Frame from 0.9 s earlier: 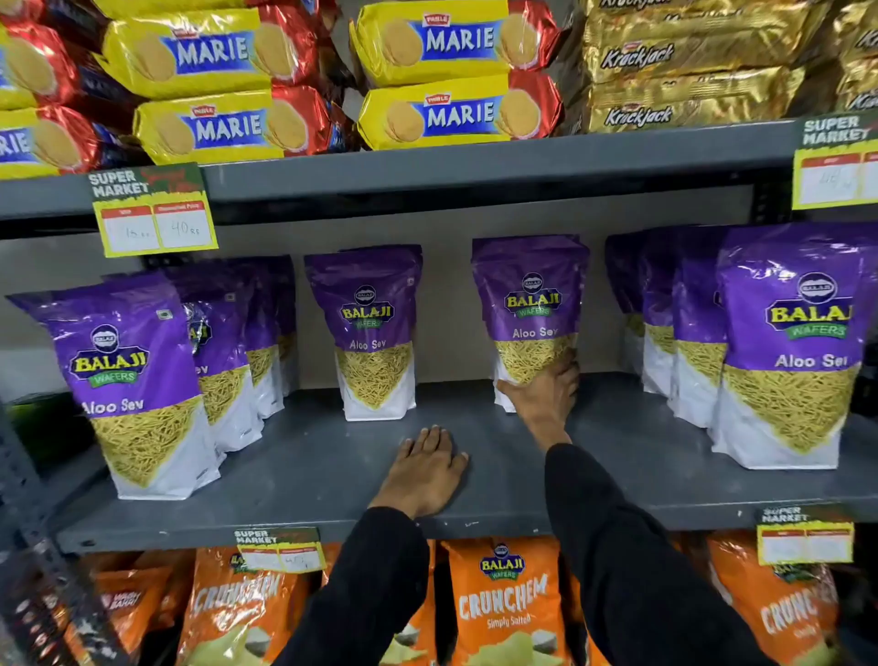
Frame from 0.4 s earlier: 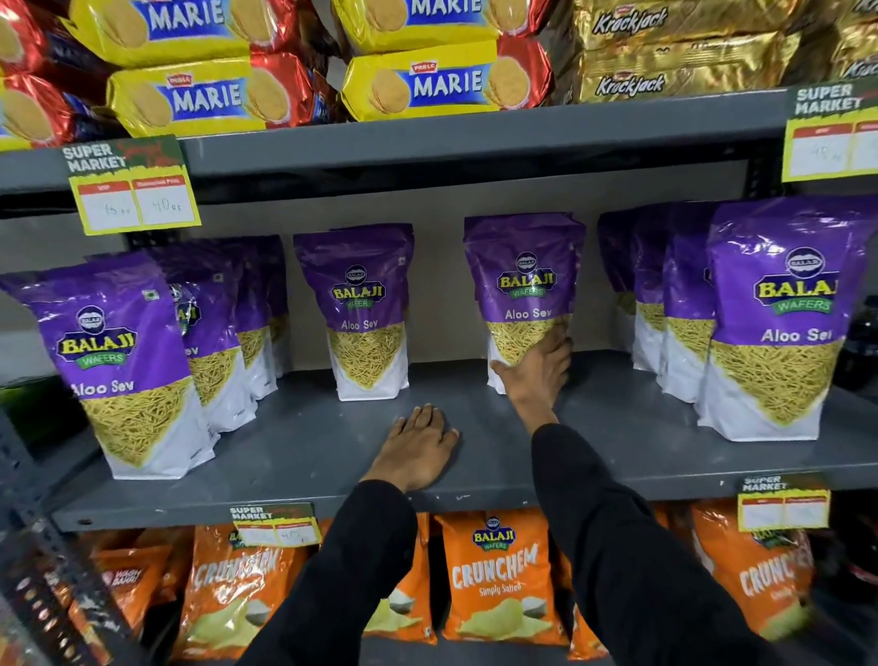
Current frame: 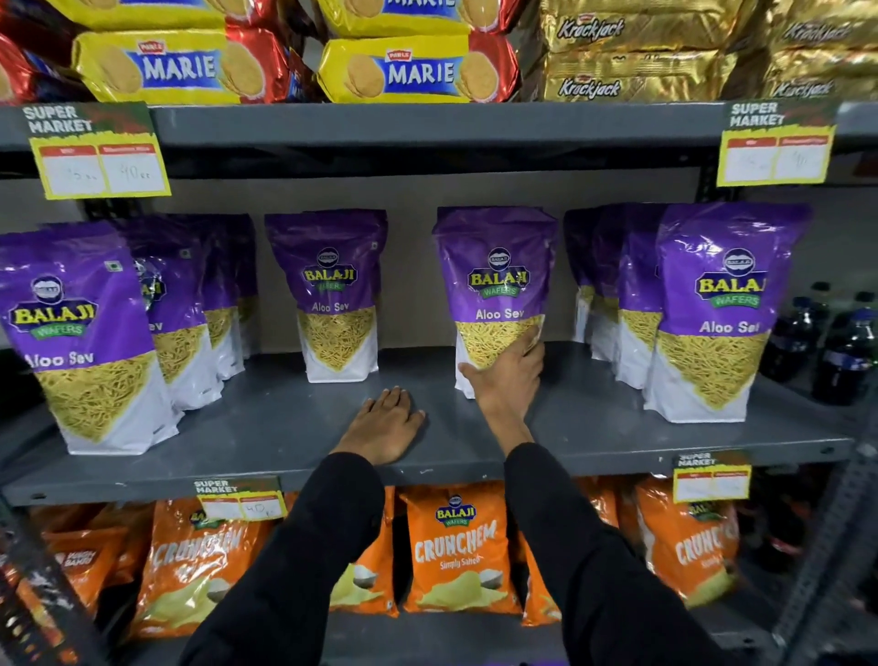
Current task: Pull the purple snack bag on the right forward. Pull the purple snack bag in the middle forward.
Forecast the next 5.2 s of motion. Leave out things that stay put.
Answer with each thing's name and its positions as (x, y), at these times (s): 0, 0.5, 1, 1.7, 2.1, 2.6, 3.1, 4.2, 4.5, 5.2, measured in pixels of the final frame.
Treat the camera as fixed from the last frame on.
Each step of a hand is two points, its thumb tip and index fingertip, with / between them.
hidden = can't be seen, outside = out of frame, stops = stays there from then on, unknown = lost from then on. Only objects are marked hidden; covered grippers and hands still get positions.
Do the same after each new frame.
purple Balaji Aloo Sev snack bag: (497, 303) (517, 315) stops
purple Balaji Aloo Sev snack bag: (332, 298) (332, 298) (332, 298) (332, 298) (332, 298) (332, 298) (329, 295) (325, 313) (316, 328) (302, 337)
left hand: (419, 412)/(407, 397) (422, 413)/(407, 399) (420, 413)/(406, 402) (419, 411)/(406, 397) (421, 411)/(405, 393) (295, 414)/(289, 391) (250, 413)/(250, 397) (255, 416)/(259, 395) stops
right hand: (459, 367)/(541, 329) (472, 387)/(562, 349) (474, 388)/(564, 352) (473, 391)/(563, 351) (465, 395)/(562, 353) (339, 392)/(391, 355) (285, 348)/(373, 323) (275, 390)/(364, 352) (263, 414)/(361, 367) (244, 426)/(353, 376)

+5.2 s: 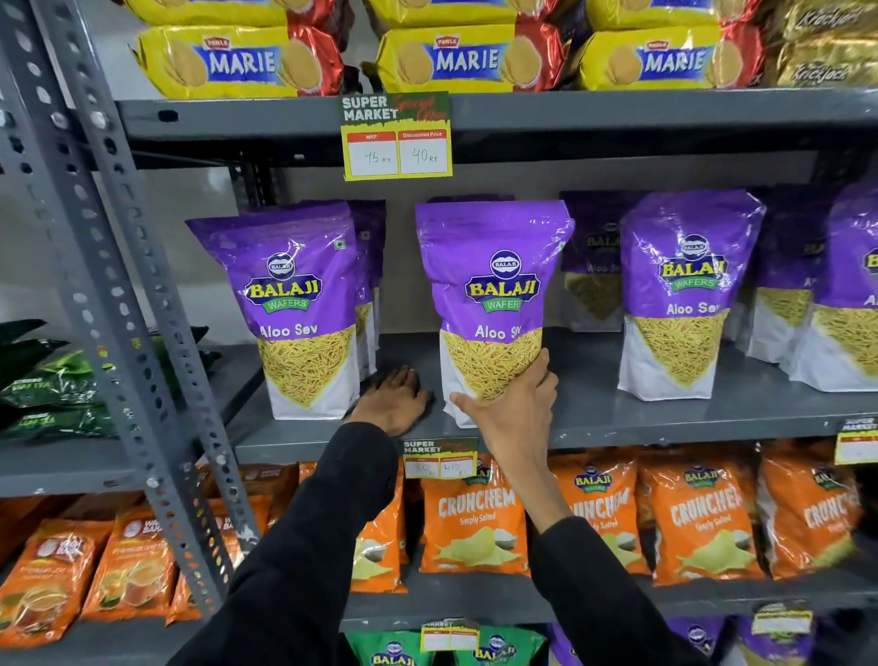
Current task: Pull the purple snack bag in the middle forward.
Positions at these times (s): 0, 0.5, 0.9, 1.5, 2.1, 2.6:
right hand: (451, 393)/(544, 349) (448, 397)/(541, 347) (441, 387)/(533, 344) (440, 379)/(521, 341) (435, 386)/(520, 344) (438, 383)/(528, 343)

